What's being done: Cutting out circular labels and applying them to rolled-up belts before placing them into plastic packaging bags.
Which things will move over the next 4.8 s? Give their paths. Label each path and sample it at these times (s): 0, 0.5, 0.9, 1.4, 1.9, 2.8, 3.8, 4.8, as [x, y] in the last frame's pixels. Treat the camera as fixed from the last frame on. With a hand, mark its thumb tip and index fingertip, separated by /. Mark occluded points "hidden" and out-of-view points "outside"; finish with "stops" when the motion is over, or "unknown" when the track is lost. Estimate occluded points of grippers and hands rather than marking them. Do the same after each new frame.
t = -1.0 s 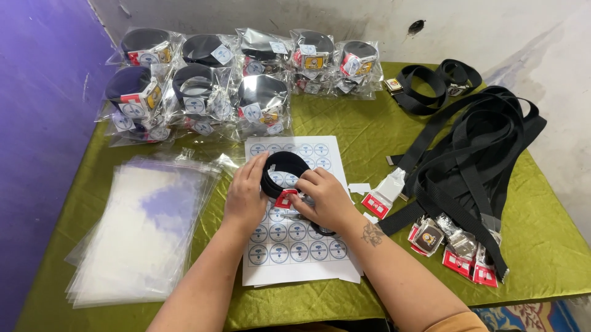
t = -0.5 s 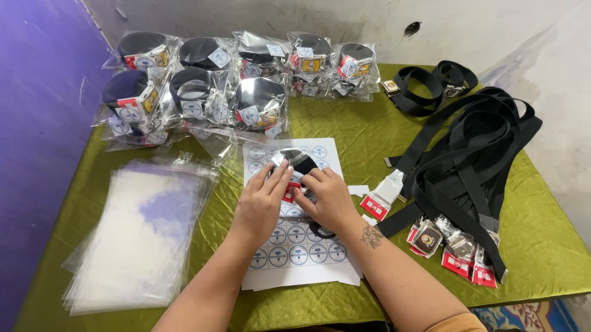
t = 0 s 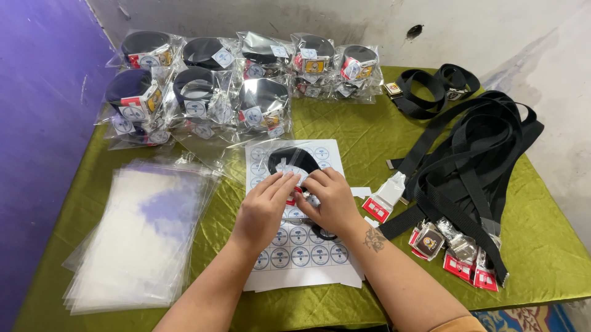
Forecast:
rolled black belt with red tag: [293, 172] [293, 171] [299, 165] [297, 168] [296, 168] [284, 179] [292, 174] [286, 177]
clear plastic bag: [235, 152] [228, 149] [229, 147] [189, 142] [207, 156] [216, 161] [243, 161] [246, 170]
left hand: [284, 191]/[298, 175] [291, 193]/[304, 183] [297, 196]/[309, 188] [172, 167]/[189, 147] [266, 173]/[271, 164] [270, 177]/[257, 160] [274, 176]/[274, 166] [271, 178]/[264, 167]
right hand: [295, 194]/[302, 191] [295, 194]/[303, 190] [301, 187]/[297, 167] [300, 187]/[296, 175] [298, 188]/[295, 172] [289, 200]/[295, 199] [306, 182]/[308, 186] [285, 197]/[299, 196]

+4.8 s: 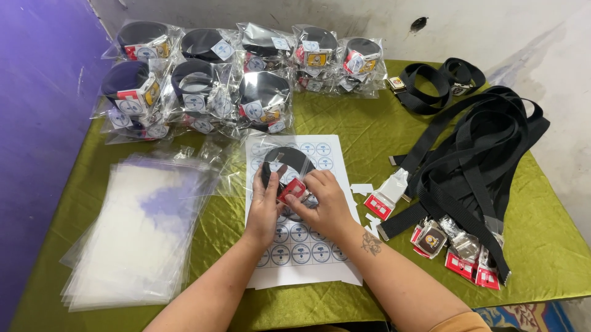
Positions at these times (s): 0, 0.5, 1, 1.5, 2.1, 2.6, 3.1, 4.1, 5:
rolled black belt with red tag: [288, 173] [292, 170] [290, 171] [279, 172] [286, 169] [281, 164] [284, 162] [286, 161] [290, 158]
clear plastic bag: [248, 166] [257, 166] [256, 167] [249, 163] [257, 164] [236, 154] [253, 145] [267, 142] [276, 145]
left hand: [272, 175]/[265, 163] [275, 174]/[271, 160] [285, 181]/[284, 169] [271, 173]/[272, 169] [281, 183]/[284, 177] [287, 185]/[274, 154] [296, 188]/[285, 163] [308, 204]/[303, 179] [282, 179]/[286, 163]
right hand: [287, 194]/[301, 193] [290, 189]/[310, 190] [287, 193]/[302, 191] [284, 207]/[287, 187] [291, 199]/[296, 186] [292, 201]/[289, 189] [292, 195]/[292, 182] [290, 200]/[291, 182] [291, 192]/[294, 179]

